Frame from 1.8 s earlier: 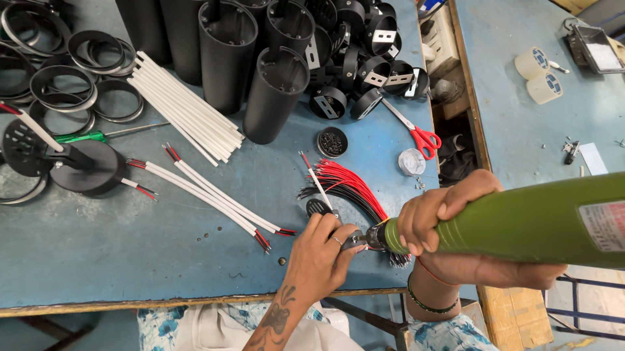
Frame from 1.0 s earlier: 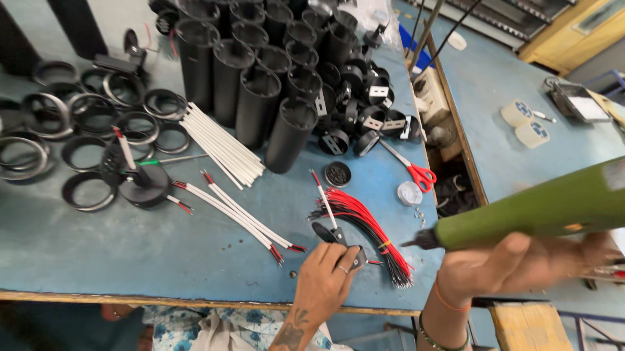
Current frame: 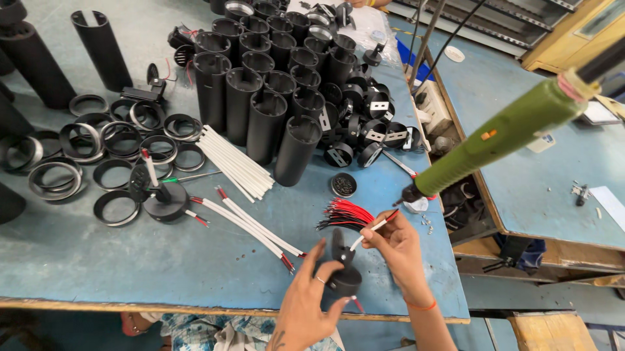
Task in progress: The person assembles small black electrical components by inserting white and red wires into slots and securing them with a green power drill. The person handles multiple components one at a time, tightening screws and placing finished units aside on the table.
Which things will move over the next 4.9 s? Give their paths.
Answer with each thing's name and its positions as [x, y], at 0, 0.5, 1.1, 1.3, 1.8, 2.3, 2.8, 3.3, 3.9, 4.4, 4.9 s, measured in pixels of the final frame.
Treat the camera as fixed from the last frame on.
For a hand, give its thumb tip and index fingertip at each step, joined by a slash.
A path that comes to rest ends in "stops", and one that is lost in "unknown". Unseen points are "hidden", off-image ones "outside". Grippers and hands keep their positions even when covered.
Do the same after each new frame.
black round mount with white wire: [344, 268] [349, 278] [327, 262] [327, 264] [327, 282] [328, 285] [315, 295] [301, 297] [314, 310] [315, 315] [285, 319]
left hand: [343, 301]/[337, 268] [333, 296]/[343, 275] [305, 282]/[324, 265] [304, 278]/[326, 261] [320, 307]/[343, 273] [346, 303]/[326, 257] [292, 281]/[309, 279] [274, 285]/[299, 279] [298, 305]/[308, 276] [302, 311]/[312, 284] [262, 304]/[280, 287]
right hand: [366, 233]/[373, 223] [392, 254]/[387, 245] [374, 253]/[376, 244] [373, 259]/[375, 250] [362, 271]/[366, 260] [350, 277]/[349, 262] [353, 269]/[347, 254] [356, 274]/[363, 250] [343, 268]/[328, 284] [335, 270]/[328, 288] [337, 261]/[333, 253]

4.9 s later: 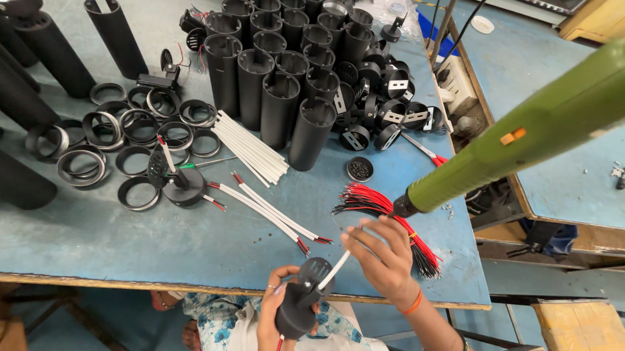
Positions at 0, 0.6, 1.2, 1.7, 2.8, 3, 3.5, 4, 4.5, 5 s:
black round mount with white wire: [303, 300] [277, 271] [279, 269] [278, 263] [294, 245] [295, 246] [282, 235] [302, 245] [322, 242] [326, 230]
left hand: [280, 285]/[298, 270] [248, 278]/[257, 262] [254, 280]/[261, 266] [263, 250]/[268, 240] [315, 257]/[301, 227] [317, 261]/[304, 228] [299, 254]/[282, 211] [270, 249]/[297, 232] [278, 260]/[279, 252] [267, 266]/[267, 265]
right hand: [354, 246]/[350, 239] [317, 283]/[303, 284] [309, 299]/[299, 305] [313, 306]/[306, 316] [329, 314]/[325, 302] [343, 295]/[334, 286] [365, 263]/[369, 255] [335, 270]/[348, 229] [339, 243]/[340, 216] [342, 227]/[344, 213]

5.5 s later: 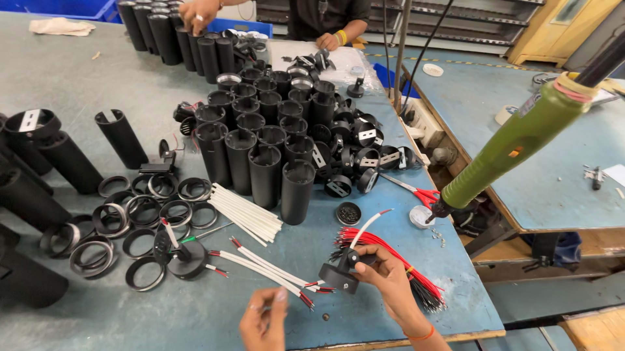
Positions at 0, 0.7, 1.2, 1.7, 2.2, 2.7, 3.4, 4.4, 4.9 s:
black round mount with white wire: [342, 273] [322, 289] [180, 293] [194, 291] [198, 286] [168, 292] [182, 286] [205, 295] [349, 326]
black round mount with white wire: [182, 254] [182, 254] [182, 254] [185, 251] [184, 252] [202, 240] [211, 255] hidden hidden
left hand: [281, 297]/[283, 297] [330, 315]/[299, 279] [196, 300]/[149, 301] outside [203, 315]/[148, 289] [183, 306]/[128, 299] [198, 301]/[134, 294] [234, 307]/[181, 280] unknown
right hand: [360, 266]/[357, 254] [333, 300]/[333, 260] [222, 265]/[214, 229] [196, 276]/[179, 234] [185, 280]/[169, 237] [197, 270]/[190, 231] [205, 266]/[203, 243] [209, 273]/[206, 270] [364, 321]/[351, 324]

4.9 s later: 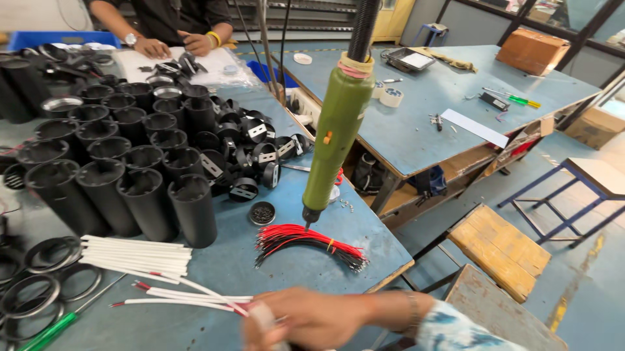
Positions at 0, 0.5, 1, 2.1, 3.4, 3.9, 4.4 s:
black round mount with white wire: [269, 336] [370, 266] [351, 286] [395, 179] [392, 134] stops
black round mount with white wire: hidden [373, 245] hidden [402, 165] [392, 125] stops
right hand: [277, 325]/[268, 333] [377, 216]/[371, 230] [358, 235]/[353, 253] [415, 140]/[405, 149] [411, 134]/[416, 138] [408, 139]/[415, 139] [396, 142]/[394, 140]

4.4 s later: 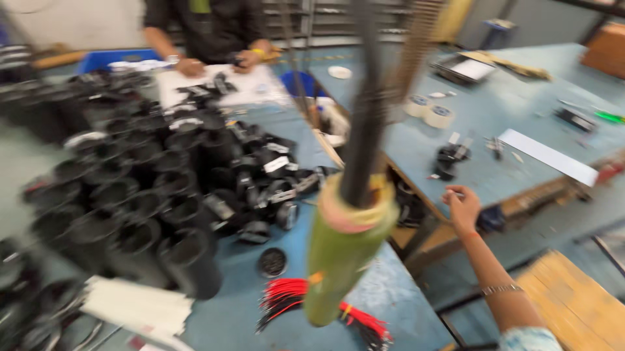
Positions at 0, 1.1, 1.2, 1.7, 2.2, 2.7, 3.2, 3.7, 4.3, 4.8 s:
green electric screwdriver: [342, 249] [342, 249] [342, 249] [342, 249] [342, 249] [359, 245] [385, 284] [384, 340] [376, 318] [370, 327]
black round mount with hinged bracket: hidden [262, 195] [264, 191] [272, 293] outside outside outside outside outside outside
right hand: [442, 185]/[440, 181] [261, 204]/[262, 185] [267, 184]/[267, 174] [283, 274]/[269, 277] outside/[267, 345] [352, 311]/[336, 229] [442, 307]/[376, 253] outside/[355, 328] outside/[355, 307] outside/[347, 307]

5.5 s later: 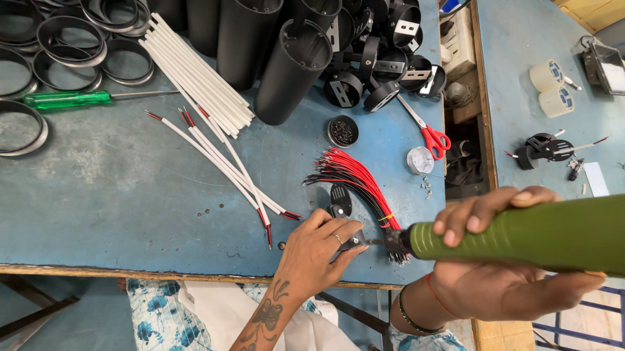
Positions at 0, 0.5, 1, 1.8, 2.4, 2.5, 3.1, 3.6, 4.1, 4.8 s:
green electric screwdriver: [518, 236] [515, 257] [503, 243] [506, 242] [511, 249] [509, 250] [530, 259] [545, 273] [537, 267] [572, 281]
black round mount with hinged bracket: [347, 227] [348, 226] [347, 226] [347, 226] [346, 226] [346, 227] [347, 230] [348, 232] [346, 231] [332, 204]
left hand: [364, 251]/[360, 226] [362, 251]/[361, 226] [365, 250]/[360, 225] [365, 249]/[360, 225] [364, 249]/[358, 226] [364, 249]/[359, 226] [364, 251]/[359, 228] [363, 256]/[359, 231] [363, 257]/[356, 232] [351, 252]/[355, 219]
right hand: [607, 297]/[502, 228] outside/[515, 240] [624, 312]/[504, 229] [614, 314]/[493, 230] [624, 324]/[490, 235] [621, 327]/[490, 230] outside/[495, 239] outside/[502, 245] outside/[515, 236] outside/[521, 242]

